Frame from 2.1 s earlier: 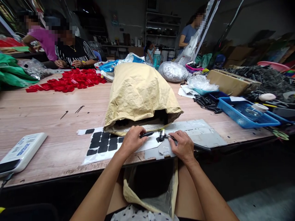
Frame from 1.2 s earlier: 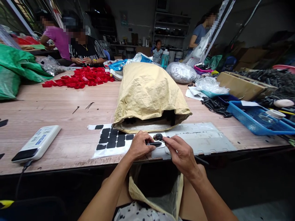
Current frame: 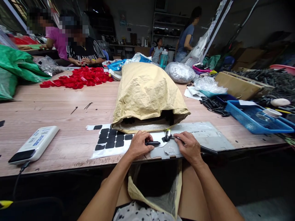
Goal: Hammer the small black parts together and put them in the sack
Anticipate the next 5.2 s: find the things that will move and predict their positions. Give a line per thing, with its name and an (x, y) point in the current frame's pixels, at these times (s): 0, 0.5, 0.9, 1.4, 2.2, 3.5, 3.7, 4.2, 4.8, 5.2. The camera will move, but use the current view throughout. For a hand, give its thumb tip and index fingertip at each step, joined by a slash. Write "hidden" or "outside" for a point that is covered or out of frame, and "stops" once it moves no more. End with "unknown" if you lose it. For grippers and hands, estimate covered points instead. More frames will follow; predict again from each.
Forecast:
small black plastic part: (153, 143) (153, 143) (171, 184) hidden hidden hidden hidden hidden hidden hidden
left hand: (152, 147)/(152, 142) (154, 146)/(153, 142) (169, 187)/(172, 184) (154, 187)/(155, 182) (151, 126)/(150, 127) (155, 126)/(157, 125) (159, 124)/(161, 112) (147, 106)/(146, 101) (142, 122)/(146, 118) (144, 131)/(143, 129)

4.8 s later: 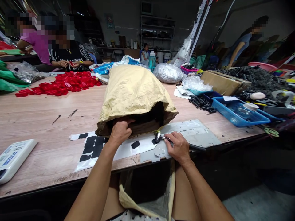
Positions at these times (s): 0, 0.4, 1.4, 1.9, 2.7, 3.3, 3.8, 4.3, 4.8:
small hammer with black handle: (169, 139) (169, 140) (162, 148) (162, 147) (171, 140) stops
small black plastic part: hidden (129, 133) (143, 147) (143, 147) (143, 147) (155, 194) hidden hidden hidden
left hand: (131, 126)/(136, 122) (133, 135)/(132, 134) (143, 149)/(144, 147) (142, 150)/(144, 147) (142, 152)/(144, 146) (152, 198)/(155, 194) (136, 197)/(138, 194) (159, 139)/(161, 142) unknown
right hand: (167, 140)/(165, 137) (167, 140)/(165, 137) (160, 147)/(153, 140) (160, 148)/(153, 140) (169, 139)/(166, 136) stops

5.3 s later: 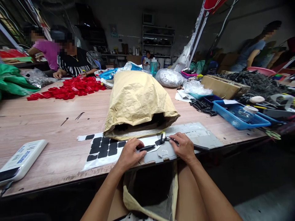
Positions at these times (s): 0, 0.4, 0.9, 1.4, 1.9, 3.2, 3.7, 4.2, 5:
small hammer with black handle: (174, 141) (171, 142) (162, 150) (170, 141) (175, 140) stops
small black plastic part: hidden hidden hidden hidden hidden hidden hidden (148, 133) (146, 147)
left hand: (144, 151)/(143, 148) (145, 152)/(145, 149) (146, 152)/(145, 149) (144, 153)/(144, 149) (146, 154)/(145, 151) (138, 130)/(138, 131) (137, 118)/(135, 111) (143, 133)/(146, 126) (150, 149)/(151, 145)
right hand: (171, 140)/(169, 138) (168, 142)/(163, 136) (158, 150)/(151, 143) (168, 140)/(163, 136) (170, 139)/(168, 136) stops

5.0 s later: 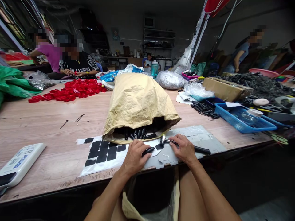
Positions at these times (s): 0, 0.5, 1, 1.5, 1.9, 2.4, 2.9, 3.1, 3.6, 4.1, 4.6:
small hammer with black handle: (176, 144) (174, 143) (161, 157) (171, 150) (178, 144) (178, 143) (179, 144) (179, 144) (179, 144) (179, 144) (176, 144)
small black plastic part: (147, 151) (146, 152) (143, 153) (146, 153) (146, 153) (165, 174) hidden hidden hidden hidden hidden
left hand: (150, 154)/(152, 149) (148, 155)/(148, 151) (148, 156)/(148, 154) (146, 156)/(149, 152) (146, 156)/(148, 152) (161, 175)/(164, 175) (146, 201)/(148, 200) (157, 201)/(156, 194) (128, 132)/(125, 134) (148, 156)/(148, 154) (146, 157)/(148, 153)
right hand: (172, 142)/(169, 139) (170, 143)/(165, 136) (160, 156)/(150, 149) (167, 149)/(161, 142) (174, 142)/(170, 140) (174, 143)/(171, 140) (174, 142)/(171, 139) (174, 143)/(171, 140) (174, 143)/(171, 140) (174, 143)/(171, 139) (171, 144)/(166, 138)

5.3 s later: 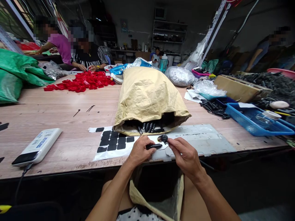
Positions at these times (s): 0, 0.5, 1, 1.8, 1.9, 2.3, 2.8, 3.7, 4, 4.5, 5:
small hammer with black handle: (176, 146) (182, 142) (184, 141) (184, 141) (184, 141) (185, 141) (184, 142) (184, 141) (178, 145) (171, 151) (178, 145)
left hand: (154, 149)/(156, 146) (154, 150)/(155, 146) (154, 152)/(156, 147) (150, 183)/(154, 180) (147, 184)/(153, 176) (155, 189)/(155, 187) (140, 126)/(136, 130) (153, 149)/(153, 146) stops
right hand: (172, 147)/(165, 139) (178, 139)/(174, 136) (179, 140)/(175, 137) (179, 140)/(176, 136) (179, 140)/(176, 136) (179, 140)/(176, 137) (179, 140)/(176, 137) (180, 139)/(175, 136) (174, 144)/(168, 139) (166, 149)/(158, 144) (174, 145)/(168, 139)

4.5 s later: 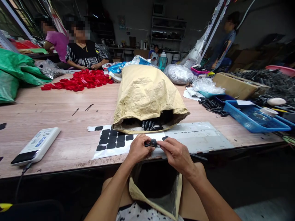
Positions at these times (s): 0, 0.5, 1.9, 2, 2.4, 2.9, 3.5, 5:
small hammer with black handle: (170, 148) (177, 142) (179, 139) (178, 139) (178, 139) (179, 139) (179, 140) (176, 141)
small black plastic part: hidden hidden hidden hidden hidden (156, 126) (151, 144) (151, 144)
left hand: (153, 147)/(152, 145) (152, 147)/(153, 144) (146, 179)/(150, 176) (144, 183)/(148, 179) (149, 203)/(149, 192) (157, 128)/(156, 126) (151, 146)/(150, 144) (151, 147)/(152, 143)
right hand: (165, 146)/(157, 141) (173, 142)/(167, 136) (175, 139)/(172, 135) (175, 139)/(172, 136) (175, 139)/(172, 136) (175, 139)/(172, 136) (175, 139)/(172, 136) (173, 139)/(169, 135)

